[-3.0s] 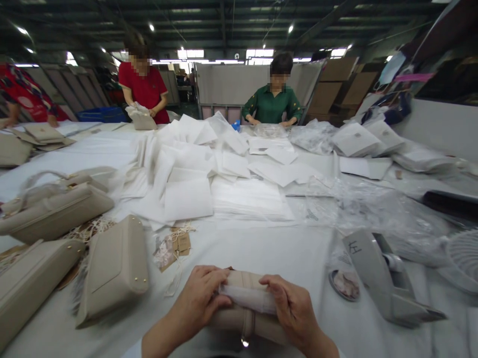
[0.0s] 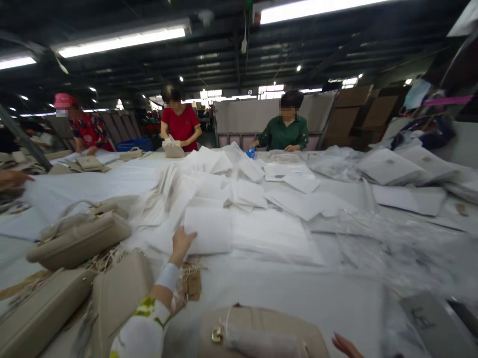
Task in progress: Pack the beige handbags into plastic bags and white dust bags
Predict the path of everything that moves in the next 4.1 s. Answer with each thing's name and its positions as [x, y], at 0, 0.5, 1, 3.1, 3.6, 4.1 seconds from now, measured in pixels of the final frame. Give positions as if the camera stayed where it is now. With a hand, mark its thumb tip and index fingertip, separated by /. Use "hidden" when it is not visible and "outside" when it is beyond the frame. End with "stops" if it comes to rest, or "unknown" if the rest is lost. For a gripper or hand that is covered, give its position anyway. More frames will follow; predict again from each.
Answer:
beige handbag with wrapped handle: [261, 336] [261, 336] [261, 336] outside outside outside
white foam sheet: [208, 230] hidden outside hidden hidden hidden
left hand: [194, 227]/[189, 226] outside outside outside outside outside/[216, 353]

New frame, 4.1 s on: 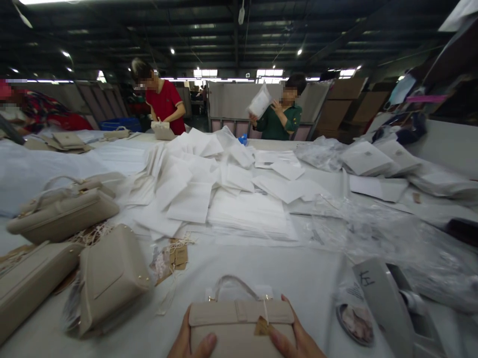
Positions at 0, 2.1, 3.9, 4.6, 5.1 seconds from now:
beige handbag with wrapped handle: [240, 332] hidden hidden [242, 281] [242, 281]
translucent plastic bag with printed text: [249, 213] [249, 213] [260, 184] [250, 217] [247, 234]
left hand: [207, 329]/[201, 303] [240, 246]/[245, 240] [222, 176]/[224, 179] [224, 225]/[209, 225] [220, 269]/[213, 271]
right hand: [274, 327]/[284, 297] [270, 227]/[268, 233] [299, 178]/[297, 182] [280, 231]/[293, 237] [268, 271]/[278, 280]

